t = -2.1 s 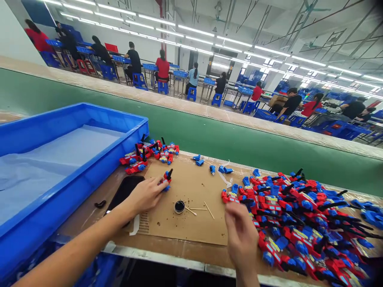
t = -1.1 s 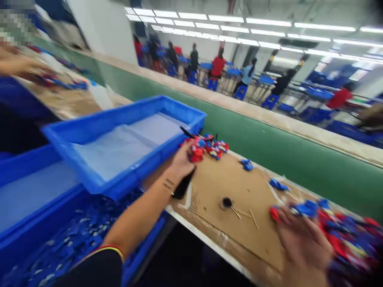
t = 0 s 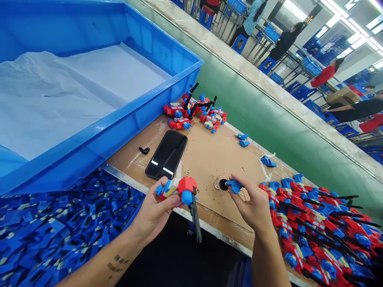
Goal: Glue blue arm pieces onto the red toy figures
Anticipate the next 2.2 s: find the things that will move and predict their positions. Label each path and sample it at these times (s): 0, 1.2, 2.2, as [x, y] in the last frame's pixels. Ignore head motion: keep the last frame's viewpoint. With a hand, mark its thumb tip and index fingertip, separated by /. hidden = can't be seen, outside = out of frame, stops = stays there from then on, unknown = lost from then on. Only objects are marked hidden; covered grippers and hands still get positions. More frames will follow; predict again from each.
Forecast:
red and blue toy robot figure: [179, 191] [167, 185] [217, 227]
blue toy arm piece: [233, 186] [266, 187] [280, 251]
left hand: [181, 197]/[171, 192] [177, 200]/[170, 174] [216, 230]/[217, 210]
right hand: [232, 190]/[229, 178] [260, 187]/[262, 175] [239, 234]/[255, 220]

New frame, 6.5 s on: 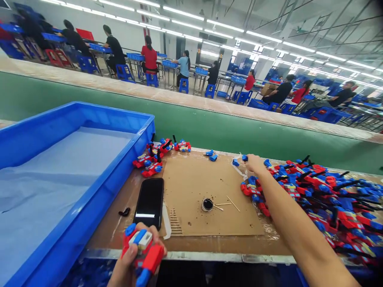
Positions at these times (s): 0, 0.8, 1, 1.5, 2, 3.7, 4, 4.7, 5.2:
red and blue toy robot figure: [163, 241] [164, 226] [164, 227] [165, 229] [171, 226] [261, 163] [260, 167] hidden hidden
red and blue toy robot figure: [183, 147] [183, 147] [183, 147] [183, 147] [183, 147] [183, 147] [186, 145] [196, 139] [157, 255]
blue toy arm piece: [244, 159] [214, 204] [213, 205] [211, 205] [211, 196] hidden hidden hidden hidden
blue toy arm piece: [236, 163] [236, 163] [236, 163] [236, 163] [236, 163] [236, 163] [236, 163] [232, 178] [228, 198]
right hand: [238, 156]/[245, 158] [216, 207]/[207, 204] [212, 209]/[206, 205] [214, 206]/[207, 199] [210, 200]/[207, 191] [265, 169]/[267, 167] [263, 170]/[265, 168] [231, 159]/[236, 158] [228, 203]/[229, 203]

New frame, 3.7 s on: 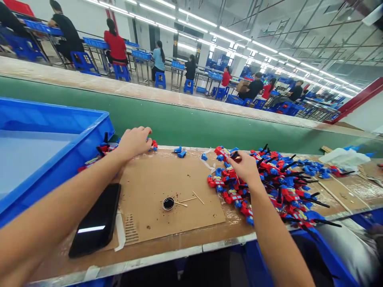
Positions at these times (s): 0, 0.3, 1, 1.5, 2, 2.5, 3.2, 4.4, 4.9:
red and blue toy robot figure: [153, 145] [154, 143] [159, 136] [98, 275] [140, 228] [139, 233] [142, 233] [141, 223] [242, 150]
blue toy arm piece: [204, 157] [204, 157] [196, 173] [186, 193] [175, 198] [174, 202] [184, 189] [156, 201] [249, 144]
right hand: [227, 159]/[229, 158] [229, 161]/[231, 159] [199, 154]/[204, 152] [182, 200]/[185, 199] [171, 204]/[168, 204] [173, 203]/[163, 198] [174, 192]/[178, 183] [161, 240]/[154, 217] [245, 155]/[245, 152]

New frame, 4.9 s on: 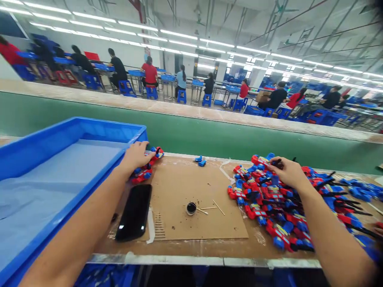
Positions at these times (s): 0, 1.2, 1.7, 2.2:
red and blue toy robot figure: [156, 153] hidden hidden [169, 183]
blue toy arm piece: [202, 163] [201, 162] [225, 179] [222, 207]
right hand: [267, 168]/[268, 165] [203, 165]/[203, 164] [229, 183]/[226, 169] [214, 206]/[215, 202]

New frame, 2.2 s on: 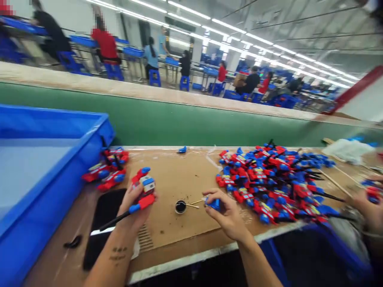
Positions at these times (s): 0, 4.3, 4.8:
red and blue toy robot figure: [144, 189] outside [143, 194]
blue toy arm piece: [212, 204] [205, 170] [205, 170]
left hand: [137, 188]/[142, 181] outside [141, 195]/[143, 182]

